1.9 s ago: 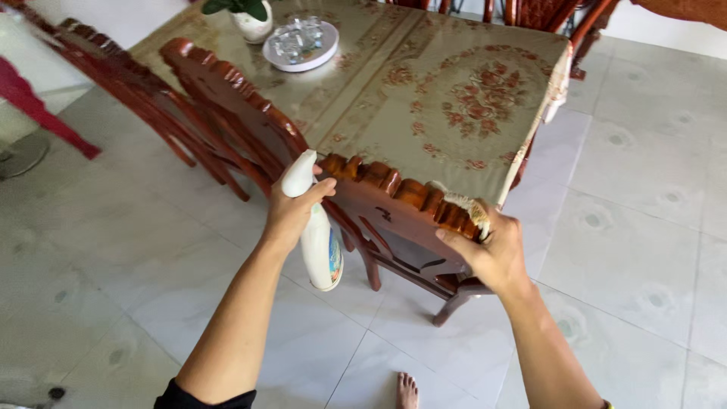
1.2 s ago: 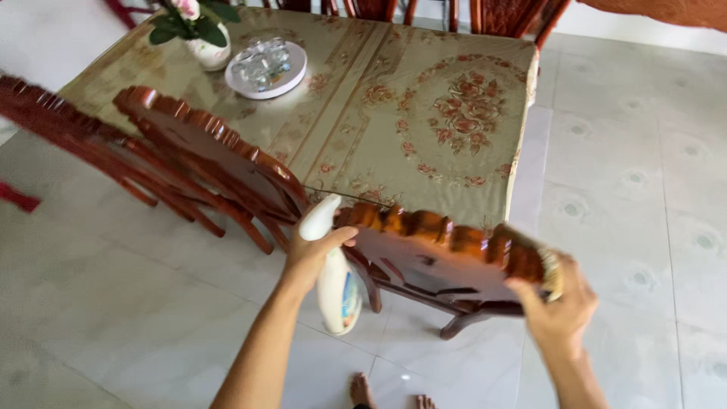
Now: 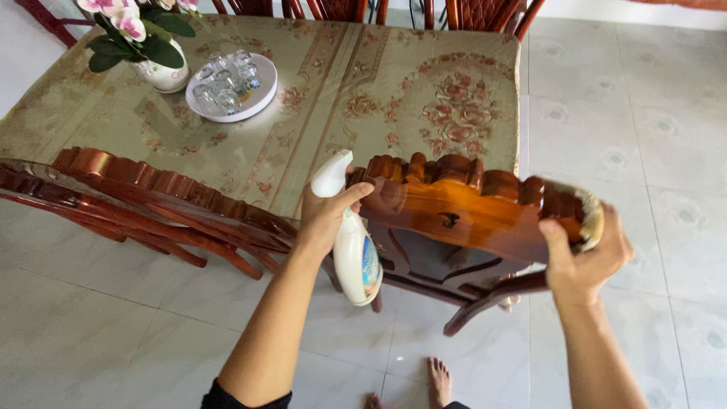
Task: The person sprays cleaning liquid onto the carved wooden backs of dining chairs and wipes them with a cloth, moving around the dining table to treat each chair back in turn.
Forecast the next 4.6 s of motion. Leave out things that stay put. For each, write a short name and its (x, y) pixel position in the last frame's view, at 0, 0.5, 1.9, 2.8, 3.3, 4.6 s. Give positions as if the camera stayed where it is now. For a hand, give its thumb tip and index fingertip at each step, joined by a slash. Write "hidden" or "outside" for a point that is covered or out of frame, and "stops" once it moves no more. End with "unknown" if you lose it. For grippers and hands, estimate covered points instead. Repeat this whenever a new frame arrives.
white spray bottle: (352, 239) (403, 256) (377, 285) (401, 380) outside (125, 295)
beige cleaning cloth: (586, 216) (643, 214) (605, 274) (499, 372) (385, 405) (270, 246)
carved wooden dining chair: (449, 244) (488, 244) (466, 273) (449, 283) stops
left hand: (370, 187)/(356, 170) (422, 207)/(399, 193) (394, 246)/(377, 217) (421, 334)/(406, 314) (282, 392)/(295, 373) (152, 260)/(151, 253)
right hand: (546, 221)/(576, 215) (604, 219)/(624, 204) (566, 273)/(593, 256) (530, 372)/(511, 348) (397, 404)/(390, 374) (268, 232)/(281, 224)

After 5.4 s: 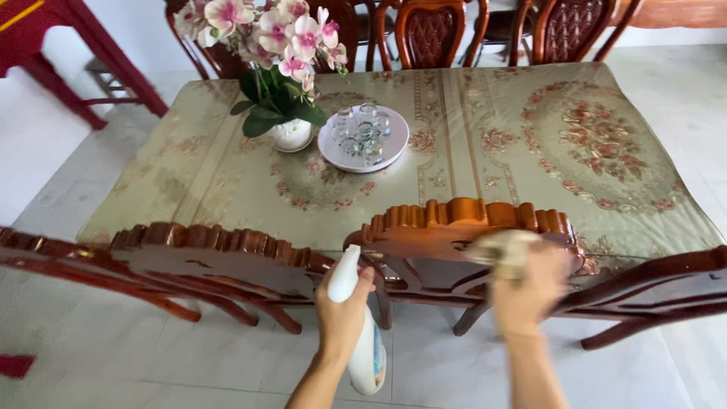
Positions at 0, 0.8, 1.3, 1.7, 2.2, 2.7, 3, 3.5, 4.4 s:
white spray bottle: (360, 327) (312, 338) (341, 343) (359, 338) (414, 318) (481, 329) (427, 326) (404, 330) (295, 357)
beige cleaning cloth: (503, 252) (514, 260) (465, 271) (406, 250) (620, 292) (632, 300) (509, 269) (517, 260) (358, 254)
left hand: (369, 270)/(363, 268) (332, 283)/(335, 274) (366, 291)/(365, 293) (371, 281)/(369, 275) (445, 283)/(438, 275) (518, 299)/(506, 299) (451, 294)/(446, 283) (419, 298)/(405, 281) (299, 306)/(298, 306)
right hand: (499, 251)/(506, 247) (530, 261)/(535, 254) (465, 273)/(470, 265) (415, 262)/(421, 248) (619, 291)/(632, 287) (627, 306)/(644, 293) (489, 273)/(503, 266) (499, 268)/(511, 259) (357, 266)/(353, 249)

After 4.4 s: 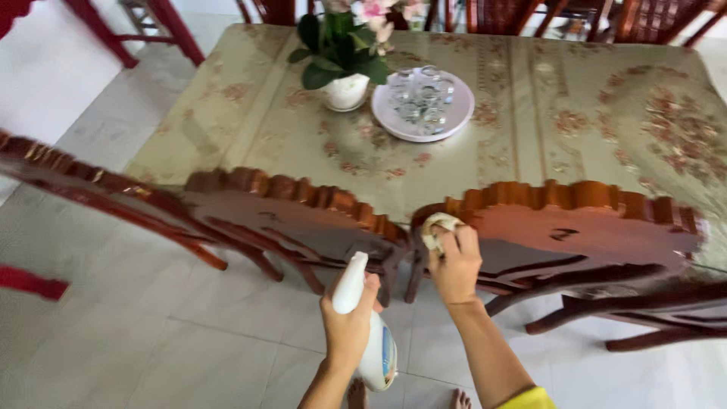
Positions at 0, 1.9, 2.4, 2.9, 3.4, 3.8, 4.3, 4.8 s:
white spray bottle: (371, 329) (485, 299) (534, 317) (469, 316) (410, 318) (489, 324) (581, 341) (617, 341)
beige cleaning cloth: (438, 231) (626, 253) (697, 289) (537, 260) (463, 235) (679, 287) (705, 303) (708, 302)
left hand: (377, 278)/(374, 278) (498, 253)/(492, 234) (559, 275)/(551, 274) (484, 267)/(477, 266) (423, 268)/(417, 266) (517, 283)/(508, 282) (626, 311)/(613, 306) (660, 310)/(657, 299)
right hand: (434, 244)/(435, 225) (605, 262)/(632, 258) (669, 285)/(692, 281) (529, 269)/(542, 263) (471, 248)/(481, 238) (662, 278)/(680, 278) (704, 299)/(723, 298) (712, 307)/outside

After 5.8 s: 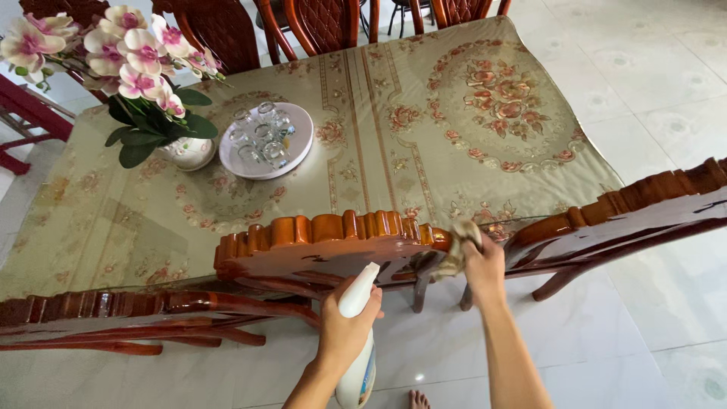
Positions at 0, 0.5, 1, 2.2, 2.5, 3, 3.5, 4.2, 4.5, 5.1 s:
white spray bottle: (358, 339) (369, 347) (354, 357) (294, 335) (291, 303) (288, 301) (291, 299) (295, 294) (293, 292) (263, 290)
beige cleaning cloth: (457, 248) (455, 239) (453, 229) (425, 215) (419, 199) (398, 190) (373, 189) (371, 212) (364, 204) (332, 216)
left hand: (379, 292)/(378, 290) (394, 295)/(393, 293) (374, 302)/(372, 299) (316, 296)/(308, 284) (321, 256)/(314, 247) (311, 254)/(306, 225) (313, 252)/(307, 226) (313, 249)/(308, 223) (315, 247)/(306, 220) (285, 243)/(279, 210)
right hand: (458, 239)/(451, 229) (454, 230)/(444, 229) (455, 222)/(454, 212) (425, 213)/(429, 209) (420, 202)/(422, 202) (405, 197)/(405, 184) (387, 199)/(381, 180) (377, 221)/(375, 203) (373, 210)/(365, 191) (344, 235)/(334, 208)

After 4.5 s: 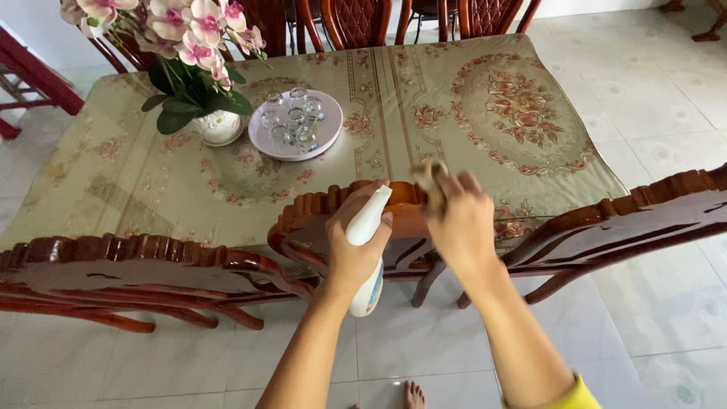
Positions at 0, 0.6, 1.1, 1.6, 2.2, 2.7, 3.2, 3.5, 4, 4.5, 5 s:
white spray bottle: (366, 254) (334, 252) (328, 262) (313, 279) (296, 290) (232, 292) (266, 288) (245, 285) (208, 280) (205, 276) (182, 277)
beige cleaning cloth: (429, 182) (401, 190) (392, 193) (390, 189) (347, 180) (352, 177) (322, 189) (313, 179) (284, 200) (294, 219) (285, 234)
left hand: (387, 215)/(383, 190) (356, 211)/(353, 180) (352, 216)/(358, 191) (337, 230)/(346, 200) (313, 236)/(324, 214) (240, 238)/(246, 235) (266, 223)/(275, 213) (252, 219)/(263, 209) (230, 217)/(248, 212) (221, 218)/(238, 199) (196, 218)/(218, 200)
right hand: (437, 188)/(432, 170) (410, 208)/(404, 182) (395, 207)/(391, 183) (394, 226)/(391, 182) (353, 206)/(346, 182) (351, 202)/(352, 183) (327, 211)/(323, 196) (318, 197)/(311, 180) (290, 224)/(285, 201) (292, 253)/(293, 227) (282, 261)/(282, 243)

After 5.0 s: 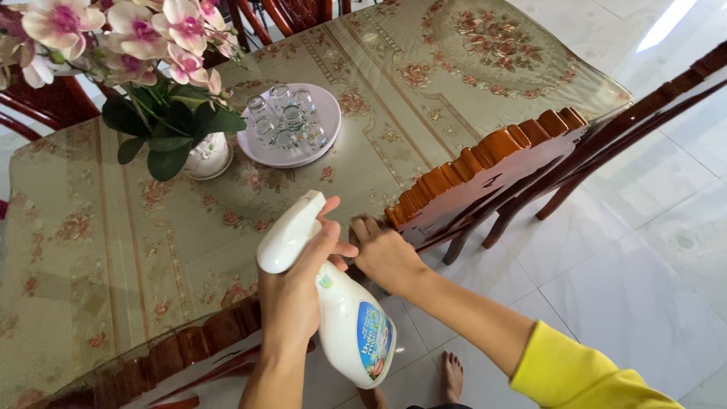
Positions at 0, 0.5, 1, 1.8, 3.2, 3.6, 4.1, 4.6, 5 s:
white spray bottle: (342, 300) (359, 299) (383, 289) (463, 232) (497, 192) (505, 205) (488, 213) (489, 204) (474, 193)
beige cleaning cloth: (361, 227) (360, 210) (521, 184) (521, 164) (477, 118) (472, 127) (497, 124) hidden hidden
left hand: (332, 228)/(331, 204) (351, 224)/(348, 207) (387, 214)/(382, 192) (485, 167)/(471, 148) (498, 138)/(477, 122) (490, 152)/(466, 137) (476, 161)/(453, 145) (474, 151)/(452, 134) (462, 140)/(440, 124)
right hand: (370, 255)/(362, 237) (371, 249)/(362, 232) (505, 200)/(524, 185) (513, 177)/(535, 163) (495, 119)/(472, 122) (488, 136)/(467, 134) (521, 165)/(479, 127) (514, 158)/(488, 123) (506, 148)/(484, 113)

